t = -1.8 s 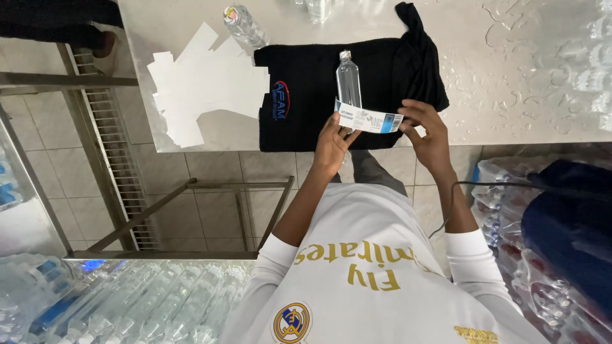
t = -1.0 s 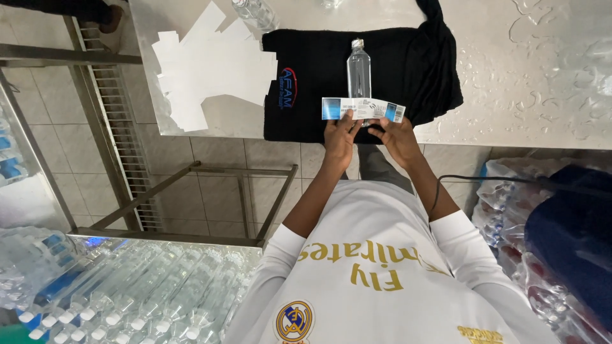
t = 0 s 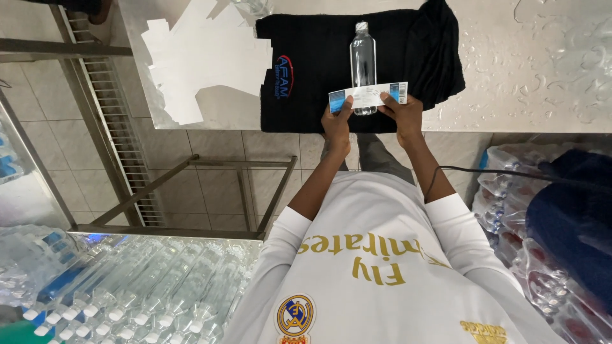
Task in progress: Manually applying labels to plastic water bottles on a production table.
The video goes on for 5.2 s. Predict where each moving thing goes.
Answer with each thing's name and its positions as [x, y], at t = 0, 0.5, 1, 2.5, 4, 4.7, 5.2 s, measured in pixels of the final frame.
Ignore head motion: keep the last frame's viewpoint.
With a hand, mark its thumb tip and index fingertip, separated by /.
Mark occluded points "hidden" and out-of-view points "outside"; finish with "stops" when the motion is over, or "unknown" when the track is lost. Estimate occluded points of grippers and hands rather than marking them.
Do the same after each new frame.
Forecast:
clear plastic water bottle: [362, 69] [362, 69] [362, 69] [302, 94] [409, 103] outside outside
blue and white bottle label: [367, 97] [366, 97] [365, 97] [336, 96] [377, 108] hidden hidden
left hand: [351, 98]/[345, 97] [351, 98]/[346, 98] [350, 100]/[343, 97] [289, 70]/[280, 62] [391, 120]/[382, 84] unknown
right hand: [379, 91]/[383, 94] [378, 92]/[382, 94] [376, 92]/[380, 94] [357, 108]/[382, 73] [372, 120]/[398, 89] outside outside

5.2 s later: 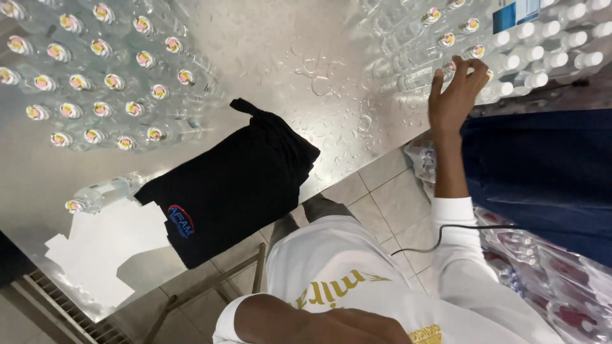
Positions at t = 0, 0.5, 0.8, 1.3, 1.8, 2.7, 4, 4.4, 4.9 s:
clear plastic water bottle: [457, 90] [382, 107] [275, 160] [184, 214] [193, 204] [239, 181] stops
blue and white bottle label: hidden hidden hidden hidden outside outside [221, 217] [224, 222] [223, 236]
left hand: outside [234, 273]/[236, 268] [212, 248]/[213, 245] [204, 224]/[186, 228] [212, 205]/[181, 211] [213, 211]/[215, 201] [184, 230]/[181, 219] [211, 223]/[212, 216] [222, 237]/[226, 231]
right hand: [441, 66]/[452, 57] [386, 85]/[395, 83] [258, 121]/[280, 127] [340, 44]/[350, 53] outside outside [250, 205]/[246, 198] [226, 235]/[217, 220] [228, 240]/[220, 227]

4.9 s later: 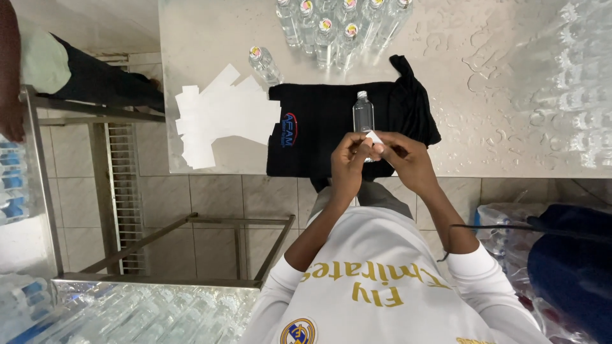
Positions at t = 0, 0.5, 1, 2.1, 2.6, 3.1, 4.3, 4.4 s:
blue and white bottle label: [373, 140] [402, 126] [365, 131] [357, 139] [361, 118] [357, 115] [367, 149] [367, 148]
white label backing strip: hidden [368, 123] [364, 126] hidden [279, 126] [247, 115] stops
left hand: [370, 141]/[371, 141] [356, 139]/[353, 137] [349, 122]/[349, 121] [356, 129]/[363, 125] [237, 127]/[243, 123] [319, 126]/[333, 129] [358, 152]/[353, 156] [360, 149]/[352, 155]
right hand: [375, 146]/[372, 132] [426, 131]/[424, 139] [422, 131]/[416, 128] [357, 138]/[357, 133] [404, 118]/[403, 115] [373, 149]/[368, 146] [376, 150]/[379, 153] [376, 148]/[380, 149]

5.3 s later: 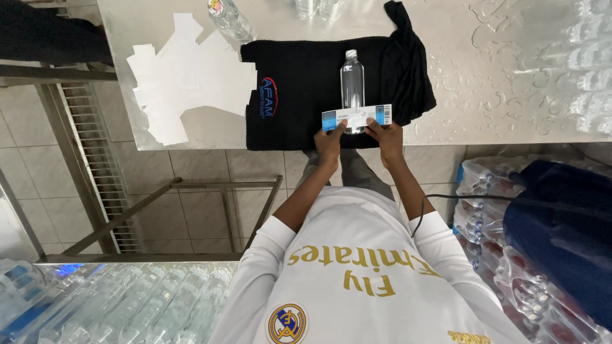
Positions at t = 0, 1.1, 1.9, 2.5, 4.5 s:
clear plastic water bottle: [353, 91] [342, 84] [315, 111] [344, 108] hidden
blue and white bottle label: [357, 118] [353, 118] [344, 126] [347, 132] hidden
left hand: [350, 119]/[342, 119] [321, 132]/[306, 117] [320, 100]/[303, 95] [368, 113]/[347, 75] [328, 135]/[320, 123]
right hand: [367, 117]/[368, 117] [357, 132]/[375, 110] [331, 132]/[342, 99] [359, 135]/[370, 99] unknown

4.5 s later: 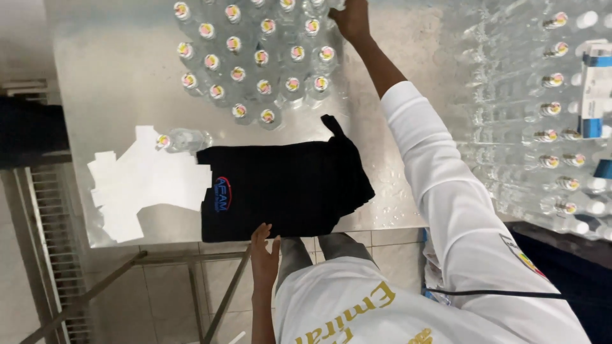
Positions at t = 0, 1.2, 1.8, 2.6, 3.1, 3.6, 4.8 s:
clear plastic water bottle: hidden [401, 187] [245, 180] [295, 195] [287, 196] stops
blue and white bottle label: hidden hidden hidden [590, 98] [602, 103] [349, 185] [270, 260]
left hand: [277, 238]/[271, 225] [227, 236]/[241, 241] [248, 208]/[231, 198] [306, 196]/[284, 187] [284, 200]/[264, 187] [294, 190]/[307, 174] [265, 258]/[270, 249]

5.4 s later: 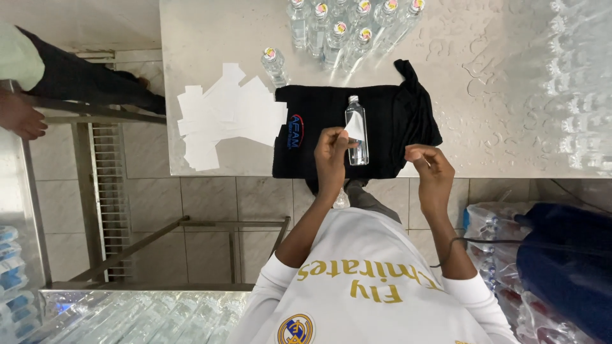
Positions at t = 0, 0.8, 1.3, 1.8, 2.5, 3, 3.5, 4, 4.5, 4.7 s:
blue and white bottle label: [355, 128] [381, 159] [383, 156] [343, 123] [374, 132] [382, 136] [366, 153] [420, 125] [369, 131] [352, 117]
white label backing strip: hidden hidden hidden [375, 146] [355, 159] [358, 155] [360, 151] [260, 110] [252, 109] [252, 109]
left hand: [346, 137]/[347, 134] [378, 150]/[376, 150] [369, 149]/[365, 149] [327, 121]/[327, 117] [351, 126]/[352, 113] [362, 156]/[373, 126] [358, 138]/[370, 129] [229, 109]/[226, 111] [366, 155]/[356, 131] [341, 140]/[329, 123]
right hand: [414, 148]/[410, 149] [397, 139]/[392, 134] [406, 133]/[402, 136] [423, 168]/[419, 164] [392, 126]/[392, 122] [396, 133]/[395, 128] [372, 148]/[369, 145] [454, 130]/[449, 131] [377, 133]/[373, 127] [372, 140]/[363, 142]

